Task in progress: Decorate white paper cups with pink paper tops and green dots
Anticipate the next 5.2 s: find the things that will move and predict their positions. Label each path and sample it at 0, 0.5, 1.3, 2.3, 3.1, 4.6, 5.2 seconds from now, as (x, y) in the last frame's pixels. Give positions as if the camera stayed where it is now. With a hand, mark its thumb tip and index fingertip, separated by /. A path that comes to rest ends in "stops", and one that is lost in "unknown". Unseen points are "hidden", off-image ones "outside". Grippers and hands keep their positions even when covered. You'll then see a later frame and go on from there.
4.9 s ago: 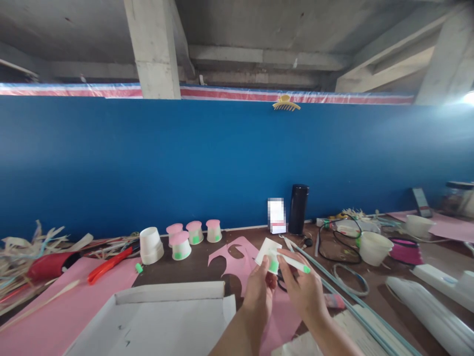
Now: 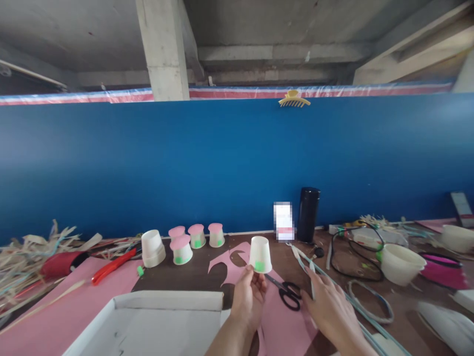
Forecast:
white paper cup with green dot: (260, 254) (261, 256) (255, 252) (277, 273) (278, 277) (275, 295) (262, 287)
white marker with green end: (313, 277) (317, 279) (318, 290) stops
black-handled scissors: (285, 291) (285, 291) (285, 291) hidden hidden (291, 290) (301, 278)
left hand: (251, 265)/(253, 265) (252, 266)/(253, 265) (249, 263)/(249, 265) (266, 281)/(267, 284) (283, 289)/(257, 252) (269, 281)/(269, 272) (261, 275)/(255, 273)
right hand: (305, 287)/(306, 267) (311, 287)/(311, 272) (274, 293)/(262, 281) (273, 279)/(274, 263) (274, 287)/(279, 259) (290, 294)/(287, 287) (308, 286)/(307, 277)

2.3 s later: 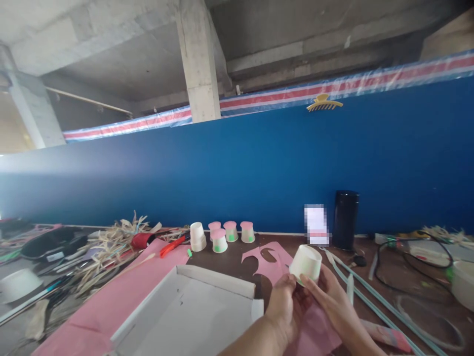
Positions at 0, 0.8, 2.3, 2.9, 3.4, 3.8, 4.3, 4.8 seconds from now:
white paper cup with green dot: (306, 265) (307, 267) (304, 281) (292, 276) (301, 275) (311, 287) stops
white marker with green end: (350, 289) (350, 289) (350, 289) (350, 289) (350, 289) (350, 289) (350, 289) (351, 276)
black-handled scissors: hidden hidden (325, 282) (337, 275) (350, 273) (363, 266) (373, 275) (372, 283)
left hand: (296, 275)/(297, 277) (312, 280)/(287, 247) (298, 273)/(299, 268) (291, 268)/(286, 268) (303, 279)/(292, 261) (315, 295)/(301, 275) stops
right hand: (303, 274)/(305, 261) (304, 282)/(311, 258) (323, 293)/(320, 288) (344, 289)/(343, 283) (357, 289)/(356, 281) (367, 279)/(367, 272) (373, 286)/(370, 279) (349, 284)/(356, 274)

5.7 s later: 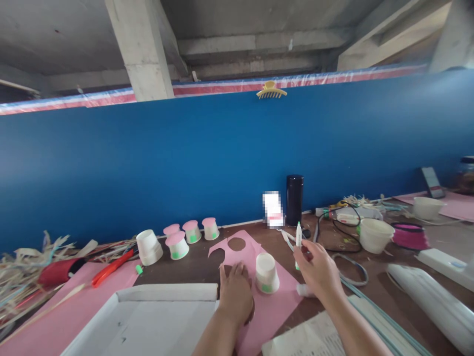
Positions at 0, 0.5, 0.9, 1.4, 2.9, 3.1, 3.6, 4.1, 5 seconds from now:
white paper cup with green dot: (267, 273) (267, 273) (266, 264) (265, 263) (255, 260) (249, 255) (260, 269) (262, 273) (264, 279)
white marker with green end: (298, 243) (297, 242) (310, 238) (308, 274) (286, 264) (284, 263) (285, 264) stops
pink paper sheet with circular cutouts: (261, 295) (256, 281) (259, 275) (254, 301) stops
left hand: (246, 287)/(248, 266) (243, 265)/(247, 254) (266, 289)/(250, 251) (272, 277)/(250, 247) (257, 265)/(250, 250) (251, 259)/(243, 246) (266, 277)/(258, 259) (266, 283)/(260, 263) (264, 279)/(255, 254)
right hand: (297, 247)/(296, 246) (290, 251)/(290, 250) (302, 247)/(300, 253) (315, 300)/(315, 291) (287, 266)/(288, 274) stops

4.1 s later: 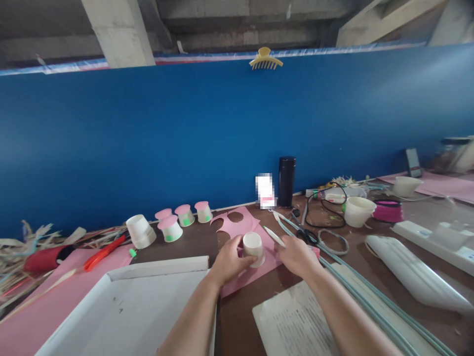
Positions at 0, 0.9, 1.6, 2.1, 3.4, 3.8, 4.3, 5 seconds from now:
white marker with green end: (276, 237) (275, 238) (274, 237) (275, 238) (293, 224) (280, 251) (275, 255) (275, 255)
left hand: (257, 257)/(251, 241) (255, 253)/(247, 232) (262, 251)/(259, 236) stops
right hand: (277, 243)/(279, 249) (276, 243)/(278, 248) (274, 244)/(276, 247) (276, 244)/(276, 249) (290, 222)/(290, 229) (273, 252)/(278, 255) (269, 259)/(272, 260) (269, 260)/(272, 261)

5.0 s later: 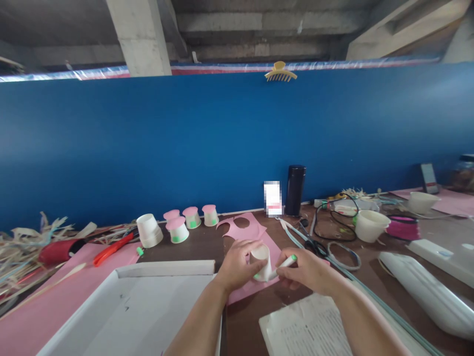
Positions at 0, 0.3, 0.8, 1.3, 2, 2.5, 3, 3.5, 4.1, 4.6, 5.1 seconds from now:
white marker with green end: (284, 265) (285, 264) (289, 259) (288, 256) (288, 251) (287, 249) (286, 246) (284, 243) (281, 242) stops
right hand: (277, 270)/(280, 271) (279, 267)/(282, 270) (282, 261)/(285, 263) (280, 256)/(284, 258) (278, 251)/(284, 254) (278, 249)/(283, 252) (275, 246)/(280, 250) (271, 246)/(278, 251) (267, 244)/(276, 255) stops

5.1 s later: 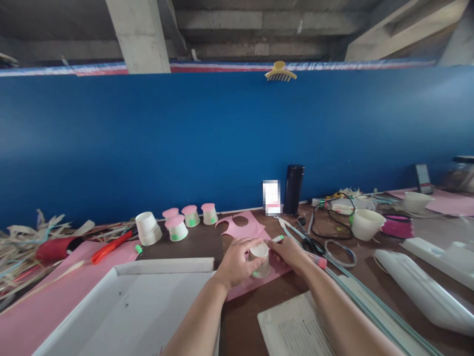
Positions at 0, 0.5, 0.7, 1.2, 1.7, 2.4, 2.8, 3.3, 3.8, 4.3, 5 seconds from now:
white marker with green end: (276, 240) (276, 240) (286, 232) (287, 265) (284, 266) (281, 268) (274, 275) (267, 290) (256, 298) (254, 298) (249, 299)
right hand: (264, 240)/(273, 254) (263, 241)/(272, 252) (279, 227)/(284, 240) (277, 270)/(276, 271) (276, 270)/(273, 275) (277, 275)/(269, 276) (271, 279)/(260, 281) (269, 288)/(265, 301) (269, 298)/(256, 302) (262, 291)/(253, 299) (257, 287)/(248, 290)

